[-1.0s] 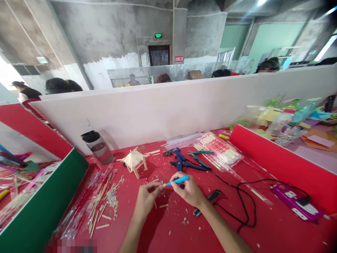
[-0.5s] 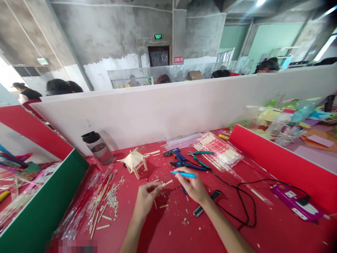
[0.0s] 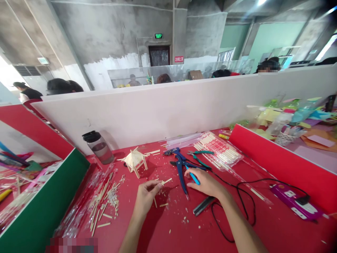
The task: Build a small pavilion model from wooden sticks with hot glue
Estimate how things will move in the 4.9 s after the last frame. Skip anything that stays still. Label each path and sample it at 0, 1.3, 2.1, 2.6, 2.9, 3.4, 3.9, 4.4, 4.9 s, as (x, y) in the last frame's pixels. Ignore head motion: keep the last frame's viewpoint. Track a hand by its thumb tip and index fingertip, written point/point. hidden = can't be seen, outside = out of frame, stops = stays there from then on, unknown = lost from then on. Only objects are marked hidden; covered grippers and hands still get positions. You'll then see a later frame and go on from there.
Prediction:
light blue pen: (194, 178) (160, 199) (168, 189) (164, 192) (164, 196) (190, 164) (185, 168) (183, 169) (185, 172)
thin wooden stick: (166, 182) (160, 180) (159, 176) (163, 177) (165, 180) (164, 179) (164, 179) (163, 178) (167, 179)
left hand: (163, 184)/(163, 185) (161, 181)/(162, 180) (156, 179)/(156, 178) (159, 181)/(159, 179) (162, 182)/(162, 181) (161, 182)/(161, 181) (161, 182)/(161, 181) (159, 181)/(160, 180) (163, 182)/(163, 181)
right hand: (189, 183)/(186, 177) (164, 191)/(164, 191) (171, 179)/(166, 179) (166, 185)/(161, 182) (164, 191)/(159, 188) (187, 167)/(188, 172) (185, 172)/(186, 174) (187, 176)/(187, 176) (179, 178)/(176, 174)

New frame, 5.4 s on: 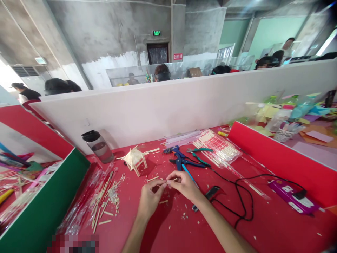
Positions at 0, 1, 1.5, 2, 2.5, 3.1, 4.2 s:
thin wooden stick: (171, 181) (172, 187) (172, 185) (171, 186) (167, 184) (156, 175) (154, 175)
left hand: (167, 183)/(169, 182) (169, 191)/(170, 188) (170, 191)/(171, 191) (169, 191)/(169, 197) (167, 187)/(167, 194) (157, 181)/(158, 184) (156, 181)/(154, 185)
right hand: (167, 181)/(167, 181) (170, 187)/(170, 184) (170, 186)/(169, 185) (167, 189)/(165, 188) (167, 182)/(164, 182) (168, 179)/(166, 177) (177, 173)/(181, 162)

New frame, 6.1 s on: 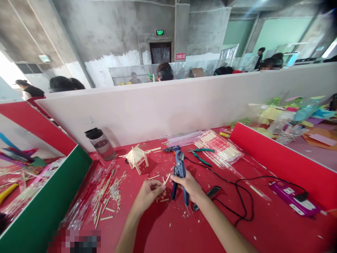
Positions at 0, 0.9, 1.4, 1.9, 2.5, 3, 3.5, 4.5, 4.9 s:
dark blue cutting pliers: (180, 169) (180, 169) (179, 169) (178, 169) (169, 181) (168, 182) (167, 181) (167, 182) (166, 190)
thin wooden stick: (167, 180) (167, 182) (167, 182) (161, 173) (159, 170) (160, 171) (160, 172) (160, 172) (160, 182)
left hand: (166, 186)/(165, 193) (148, 191)/(148, 192) (150, 185)/(152, 186) (160, 179)/(160, 181) (156, 177)/(157, 176) (157, 178)/(158, 179) (156, 177)/(158, 178) (154, 178)/(154, 176) (157, 191)/(162, 181)
right hand: (171, 176)/(173, 170) (170, 175)/(173, 172) (170, 176)/(172, 171) (171, 172)/(170, 169) (166, 183)/(161, 186) (165, 184)/(164, 192) (164, 183)/(166, 193) (166, 184)/(167, 192) (167, 196)/(164, 193)

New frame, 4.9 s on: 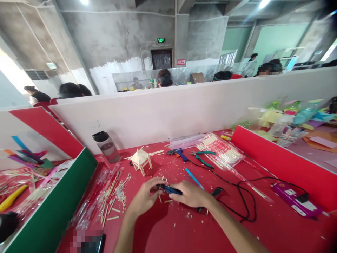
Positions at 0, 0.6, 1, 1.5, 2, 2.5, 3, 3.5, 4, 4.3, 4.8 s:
dark blue cutting pliers: (171, 190) (163, 185) (164, 185) (166, 185) (165, 184) (165, 183) (165, 183) (164, 183) (164, 183) (165, 182) (165, 179)
left hand: (162, 191)/(166, 182) (159, 187)/(162, 179) (159, 187)/(162, 179) (163, 187)/(165, 181) (162, 187)/(164, 180) (163, 186)/(165, 179) (162, 185)/(163, 178) (162, 185)/(162, 178) (163, 185)/(162, 178) (163, 184)/(163, 177) (162, 182)/(161, 174)
right hand: (172, 196)/(169, 194) (167, 188)/(166, 185) (165, 187)/(169, 184) (167, 186)/(174, 186) (169, 181)/(175, 186) (169, 180)/(176, 184) (169, 180)/(175, 183) (167, 181)/(172, 183) (168, 180)/(174, 182) (170, 175)/(178, 182) (170, 171)/(177, 178)

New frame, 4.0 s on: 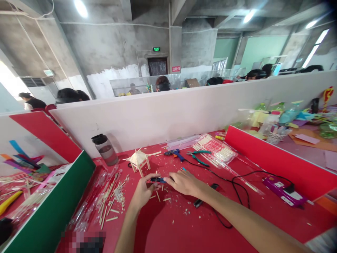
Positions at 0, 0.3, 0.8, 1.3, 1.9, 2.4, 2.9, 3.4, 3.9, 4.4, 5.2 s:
dark blue cutting pliers: (162, 180) (163, 180) (163, 177) (164, 175) (184, 162) (186, 167) (186, 168) (194, 160) (191, 163) (195, 165) (195, 165)
left hand: (161, 183)/(161, 176) (161, 182)/(161, 176) (160, 180)/(159, 174) (160, 180)/(159, 173) (144, 188)/(151, 186) (144, 192)/(154, 192) (148, 196)/(153, 192) (149, 199)/(153, 198) (149, 198)/(151, 199) (161, 182)/(161, 185) (165, 180)/(166, 177)
right hand: (166, 178)/(172, 181) (168, 174)/(176, 181) (168, 170)/(174, 177) (170, 168)/(177, 175) (183, 164)/(190, 160) (184, 168)/(188, 164) (185, 171)/(187, 163) (194, 163)/(193, 157) (188, 164)/(186, 160) (164, 181)/(163, 181) (165, 181)/(167, 177)

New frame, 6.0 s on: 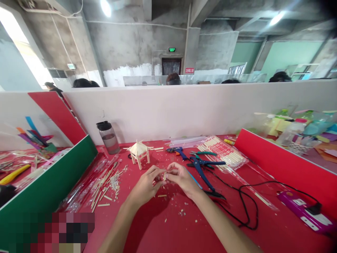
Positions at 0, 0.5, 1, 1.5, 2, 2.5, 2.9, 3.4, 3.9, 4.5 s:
tiny wooden stick piece: (165, 176) (165, 178) (165, 178) (165, 178) (169, 172) (169, 170) (169, 171) (168, 171) (167, 172) (168, 175)
tiny wooden stick piece: hidden hidden hidden hidden hidden hidden hidden (155, 170) (165, 173) (165, 175)
left hand: (164, 181)/(168, 172) (164, 183)/(167, 173) (164, 182)/(166, 174) (164, 182)/(167, 173) (144, 176)/(149, 176) (147, 184)/(153, 179) (148, 180)/(150, 180) (155, 171)/(155, 170) (164, 176)/(168, 170) (166, 179)/(167, 171)
right hand: (164, 175)/(169, 171) (164, 177)/(167, 171) (164, 177)/(167, 171) (163, 177)/(166, 171) (168, 170)/(170, 170) (168, 169)/(169, 168) (168, 170)/(169, 169) (167, 171)/(169, 169) stops

